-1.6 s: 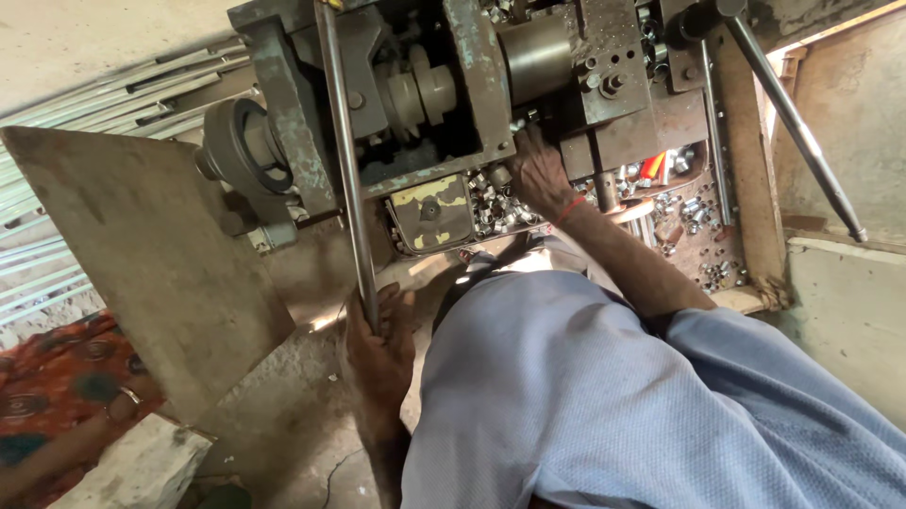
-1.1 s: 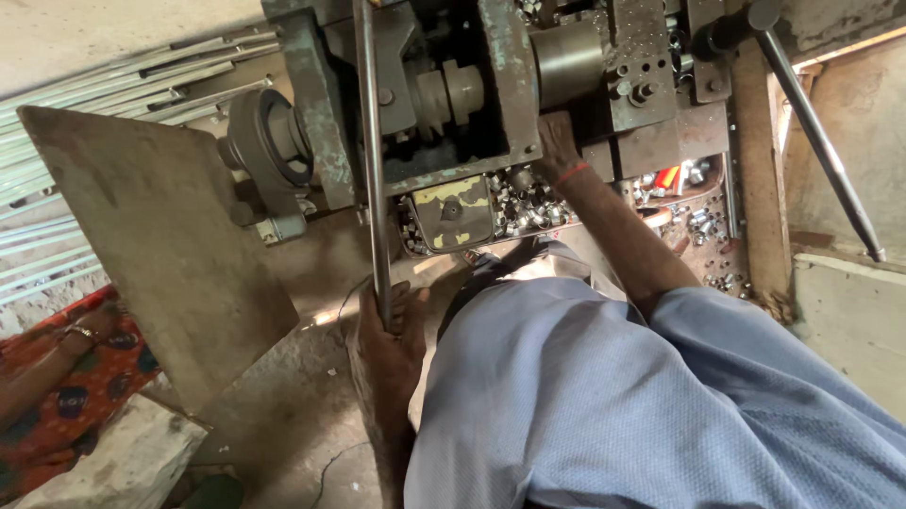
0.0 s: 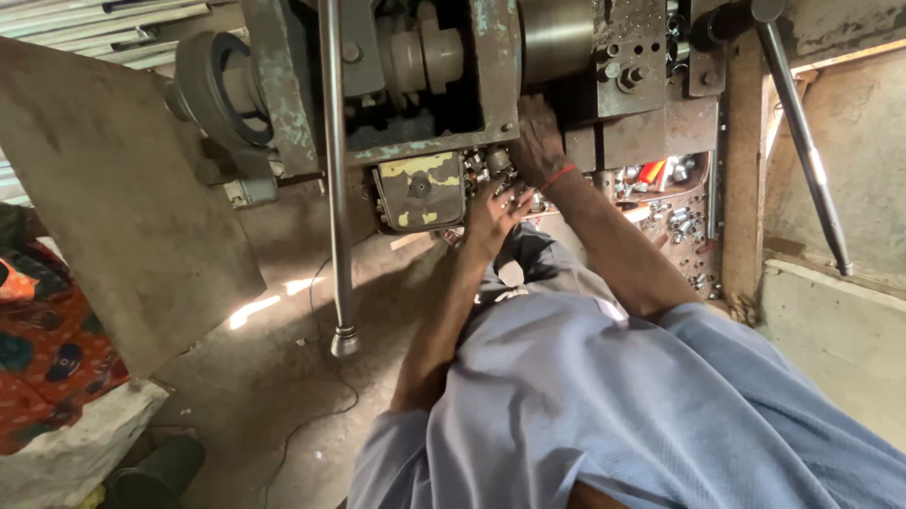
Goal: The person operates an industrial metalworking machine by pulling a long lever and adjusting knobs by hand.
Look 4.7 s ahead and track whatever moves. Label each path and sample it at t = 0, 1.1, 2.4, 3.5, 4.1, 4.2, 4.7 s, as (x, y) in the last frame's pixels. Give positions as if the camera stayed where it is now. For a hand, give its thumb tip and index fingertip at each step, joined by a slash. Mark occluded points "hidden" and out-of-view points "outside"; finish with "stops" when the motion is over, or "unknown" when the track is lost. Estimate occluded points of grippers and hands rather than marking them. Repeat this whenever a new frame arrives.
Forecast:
long steel lever with knob end: (335, 163) (335, 163) (335, 163) (335, 163) (335, 163) (335, 163) (346, 93)
left hand: (508, 168)/(515, 143) (485, 114)/(510, 113) (480, 103)/(519, 90) (429, 282)/(443, 276) (322, 241)/(343, 242) (274, 238)/(293, 243) (393, 240)/(336, 222)
right hand: (487, 118)/(483, 97) (506, 108)/(497, 54) (516, 153)/(505, 136) (637, 269)/(646, 267) (675, 212)/(680, 204) (700, 180)/(711, 155) (727, 16)/outside

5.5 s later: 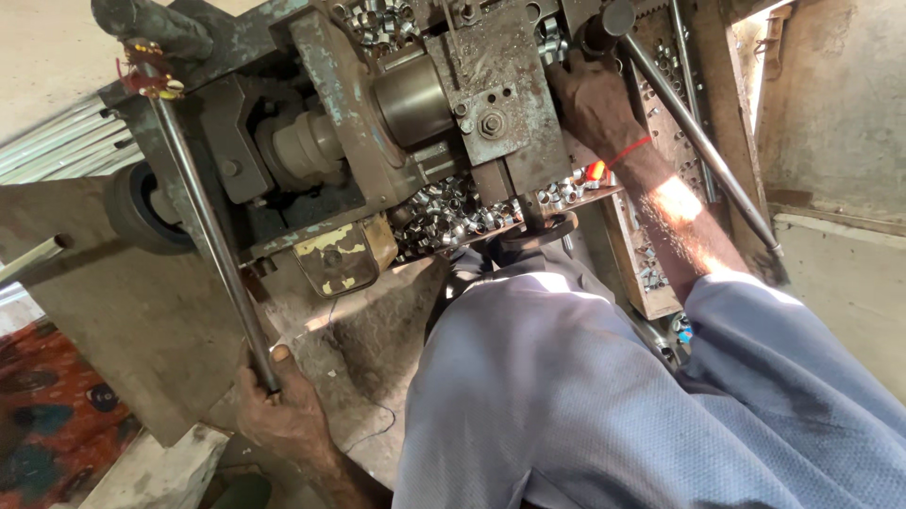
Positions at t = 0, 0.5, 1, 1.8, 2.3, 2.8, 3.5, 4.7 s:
long steel lever with knob end: (215, 243) (217, 237) (217, 235) (226, 246) (231, 253) (254, 257) (211, 265) (168, 256)
round metal handwheel: (539, 232) (539, 232) (539, 232) (539, 232) (549, 234) (560, 233) (546, 238) (540, 237)
left hand: (283, 341)/(253, 345) (285, 336)/(276, 365) (287, 346)/(283, 362) (268, 373)/(273, 368) (224, 432)/(236, 404) (243, 436)/(274, 392) (186, 431)/(203, 419) (117, 446)/(139, 418)
right hand: (563, 68)/(547, 55) (573, 119)/(572, 102) (556, 207)/(556, 174) (567, 168)/(565, 186) (535, 234)/(537, 215) (515, 248)/(512, 225) (501, 236)/(490, 218) (488, 236)/(496, 216)

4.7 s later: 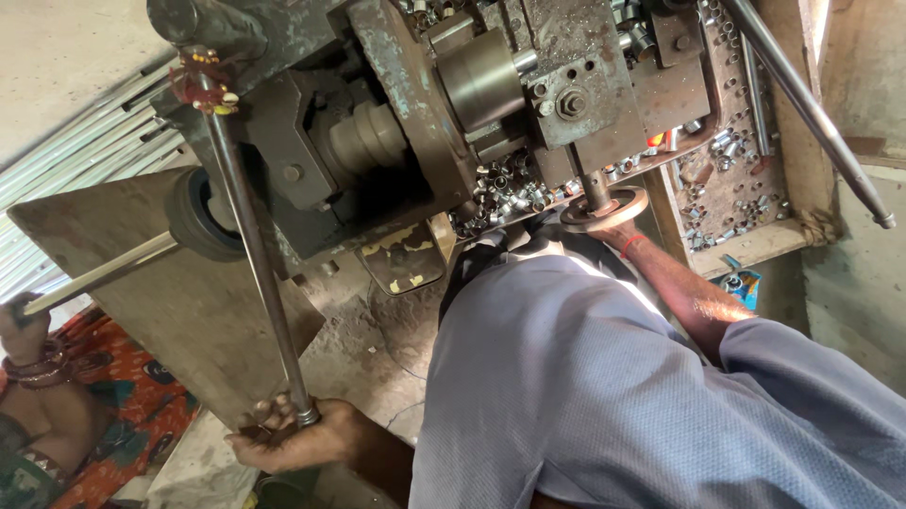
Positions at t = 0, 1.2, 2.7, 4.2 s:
long steel lever with knob end: (258, 262) (230, 267) (229, 263) (227, 259)
left hand: (232, 448)/(245, 419) (175, 440)/(195, 421) (172, 439)/(195, 419) (170, 438)/(191, 414)
right hand: (559, 214)/(565, 192) (595, 216)/(589, 225) (621, 184)/(608, 214) (675, 136)/(646, 192)

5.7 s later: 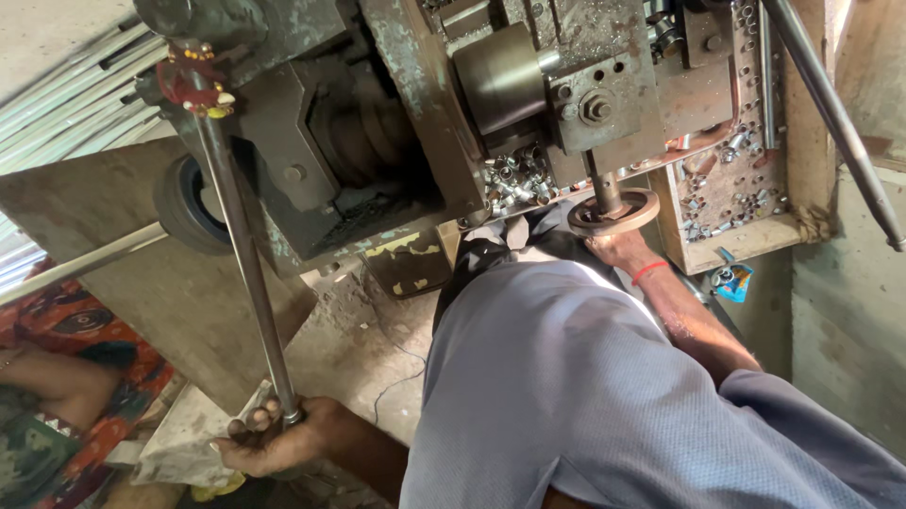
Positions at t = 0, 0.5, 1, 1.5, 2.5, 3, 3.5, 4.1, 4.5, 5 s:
long steel lever with knob end: (251, 269) (230, 265) (232, 263) (233, 266) (231, 262) (247, 262) (235, 260) stops
left hand: (212, 450)/(238, 429) (182, 452)/(198, 428) (181, 449)/(200, 429) (183, 448)/(201, 427) (185, 455)/(200, 431) (215, 456)/(230, 430) (190, 451)/(203, 428) (191, 450)/(209, 425) stops
right hand: (563, 222)/(560, 203) (561, 227)/(555, 219) (573, 230)/(572, 227) (684, 171)/(645, 220) (591, 213)/(596, 216) (596, 212)/(583, 205) (614, 218)/(617, 210) (686, 172)/(647, 221) (695, 170)/(643, 205) (620, 213)/(612, 206)

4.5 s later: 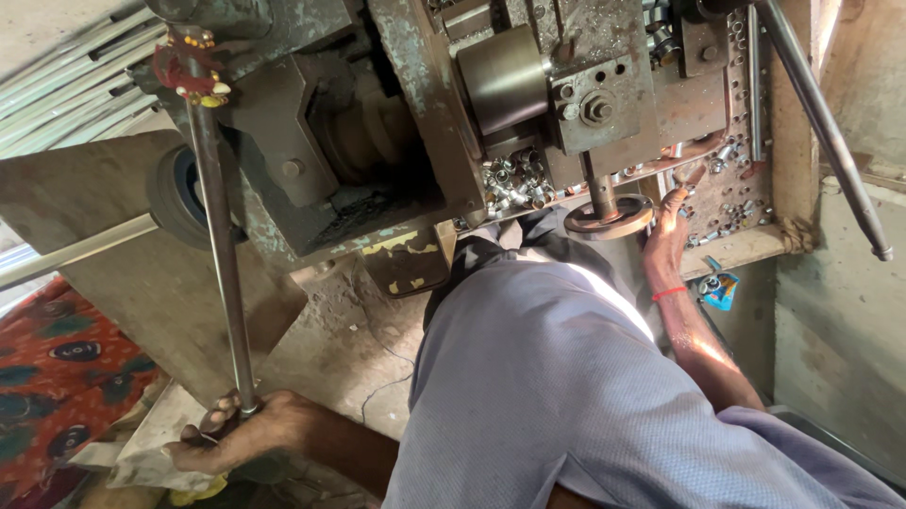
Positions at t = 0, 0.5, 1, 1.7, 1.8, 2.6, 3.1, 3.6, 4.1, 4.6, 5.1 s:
left hand: (171, 452)/(190, 424) (172, 453)/(191, 429) (199, 454)/(203, 430) (171, 449)/(191, 428) (172, 448)/(190, 426) (171, 453)/(190, 427) (176, 453)/(195, 432) (176, 452)/(190, 434) (170, 451)/(192, 428) (173, 452)/(195, 427) (183, 457)/(175, 436)
right hand: (692, 174)/(639, 209) (616, 216)/(608, 210) (588, 215)/(582, 210) (597, 226)/(587, 237) (658, 199)/(624, 234) (632, 210)/(617, 241) (594, 244)/(581, 252) (558, 247)/(565, 239) (590, 227)/(582, 236) (681, 184)/(641, 226) (603, 224)/(599, 242)

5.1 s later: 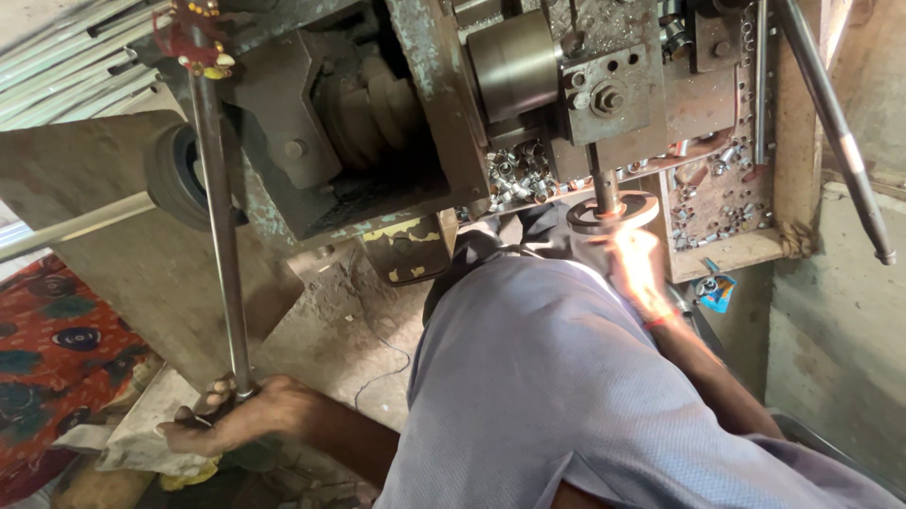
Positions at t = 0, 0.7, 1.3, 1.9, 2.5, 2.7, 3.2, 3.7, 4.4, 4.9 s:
long steel lever with knob end: (222, 233) (236, 236) (223, 233) (222, 234) (226, 232) (231, 231) (246, 232) (224, 234) stops
left hand: (172, 435)/(164, 415) (192, 437)/(205, 412) (171, 433)/(170, 413) (166, 430)/(177, 408) (176, 433)/(168, 410) (179, 436)/(170, 409) (193, 437)/(210, 411) (169, 434)/(183, 412) stops
right hand: (606, 213)/(601, 232) (590, 217)/(575, 212) (584, 221)/(579, 218) (685, 177)/(645, 220) (571, 229)/(571, 233) (612, 210)/(614, 208) (592, 216)/(577, 207) (598, 215)/(589, 207) (682, 179)/(646, 224) (580, 235)/(578, 242)

